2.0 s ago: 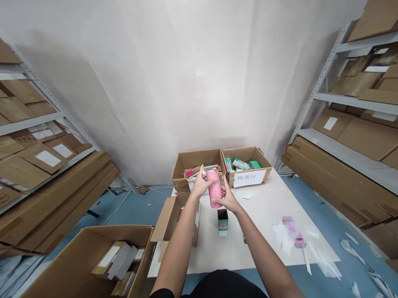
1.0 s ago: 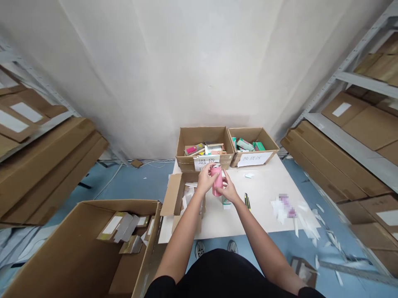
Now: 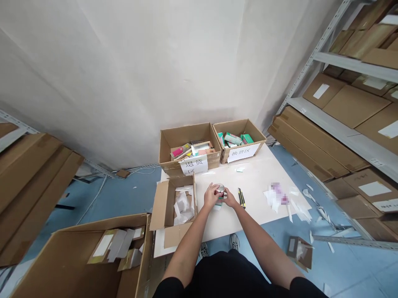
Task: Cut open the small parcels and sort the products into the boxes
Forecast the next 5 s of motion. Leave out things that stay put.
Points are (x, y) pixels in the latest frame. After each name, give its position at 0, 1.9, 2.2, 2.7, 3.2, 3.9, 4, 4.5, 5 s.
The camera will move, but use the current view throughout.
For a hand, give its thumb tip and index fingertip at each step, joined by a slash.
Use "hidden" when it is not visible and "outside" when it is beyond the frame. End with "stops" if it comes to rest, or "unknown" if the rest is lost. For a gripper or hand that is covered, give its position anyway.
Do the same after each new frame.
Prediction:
green and white product carton: (220, 199) (234, 138) stops
open cardboard box with plastic padding: (179, 207) (179, 207) (179, 207) (182, 211) (200, 199) (253, 191) (262, 196) (303, 222) (326, 206)
left hand: (220, 194)/(221, 186) (240, 136)/(236, 126) (221, 150)/(217, 141) (178, 210)/(177, 201) (194, 225)/(193, 219) (255, 213)/(254, 211) (265, 217)/(263, 216) (313, 248)/(308, 246) (328, 226)/(324, 224)
right hand: (220, 200)/(220, 189) (249, 139)/(251, 130) (226, 148)/(227, 139) (176, 205)/(170, 198) (204, 227)/(204, 217) (266, 216)/(265, 214) (275, 221)/(275, 219) (328, 257)/(326, 255) (345, 237)/(341, 234)

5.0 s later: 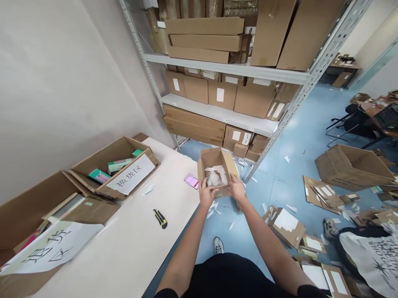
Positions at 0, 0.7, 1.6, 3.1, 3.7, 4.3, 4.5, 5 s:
open cardboard box with plastic padding: (216, 172) (239, 173) hidden hidden hidden hidden hidden hidden
left hand: (217, 189)/(215, 189) (236, 188)/(235, 187) (221, 182)/(224, 177) unknown
right hand: (228, 188)/(226, 187) (246, 190)/(245, 189) (234, 182)/(232, 175) outside outside outside outside outside

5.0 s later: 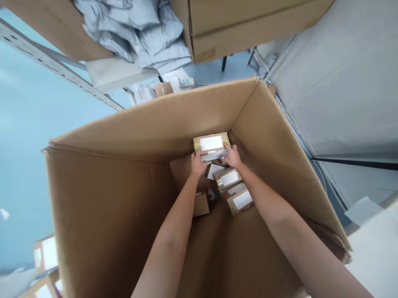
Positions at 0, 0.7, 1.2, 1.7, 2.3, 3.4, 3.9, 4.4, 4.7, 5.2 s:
small taped parcel with white label: (211, 146) (244, 94) hidden hidden outside outside outside outside outside outside
left hand: (204, 161)/(201, 147) (193, 156)/(187, 118) unknown
right hand: (225, 155)/(223, 142) (316, 151)/(308, 117) unknown

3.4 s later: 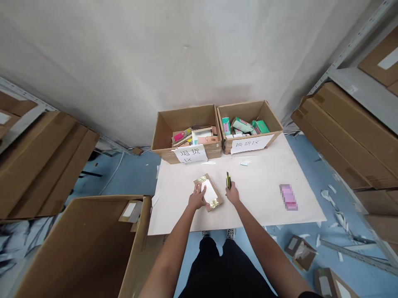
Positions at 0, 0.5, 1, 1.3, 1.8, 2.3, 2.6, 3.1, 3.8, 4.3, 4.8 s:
black and yellow utility knife: hidden (203, 186) (211, 199) (218, 213) (224, 184) (227, 198) (227, 197) (228, 205) (226, 174) (236, 182) (234, 195)
left hand: (208, 206)/(206, 186) (210, 205)/(202, 184) (207, 203)/(202, 183) (208, 204)/(204, 184) (211, 205)/(204, 195) (210, 200)/(209, 190) (210, 201)/(209, 189) (210, 201)/(209, 190) (205, 205)/(208, 201) (215, 207)/(212, 193) (220, 203)/(215, 191)

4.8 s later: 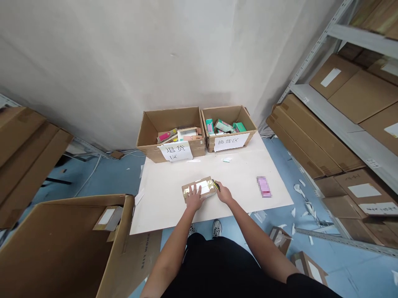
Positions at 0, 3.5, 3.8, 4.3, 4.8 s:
small taped parcel with white label: (199, 190) (176, 195) (177, 195) stops
black and yellow utility knife: (216, 185) (176, 188) (185, 204) (196, 194) (199, 184)
left hand: (204, 197)/(200, 186) (176, 208)/(173, 189) (176, 208)/(172, 189) (179, 206)/(174, 190) (176, 198)/(178, 189)
right hand: (218, 190)/(216, 182) (173, 191)/(177, 189) (182, 211)/(184, 207) (189, 198)/(196, 198) (198, 186)/(201, 183)

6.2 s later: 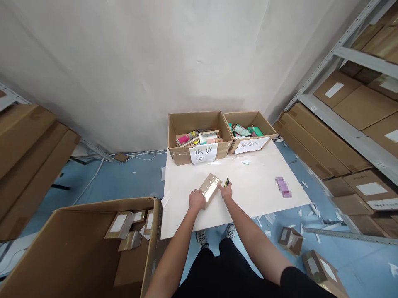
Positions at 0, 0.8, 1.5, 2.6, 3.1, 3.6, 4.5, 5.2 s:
small taped parcel with white label: (209, 189) (210, 190) (210, 191) (210, 191) (213, 190) (216, 192) (225, 191) (224, 193)
black and yellow utility knife: (227, 183) (230, 177) (229, 191) (228, 195) (243, 204) (248, 183) stops
left hand: (202, 196)/(202, 191) (210, 202)/(211, 189) (212, 197)/(212, 187) (211, 197)/(210, 187) (210, 190)/(208, 180) (216, 190)/(209, 185) (221, 185)/(217, 195) (219, 186)/(217, 196)
right hand: (218, 184)/(227, 180) (224, 181)/(233, 176) (231, 194)/(229, 189) (230, 199)/(229, 192) (244, 201)/(244, 202) (227, 193)/(232, 187) unknown

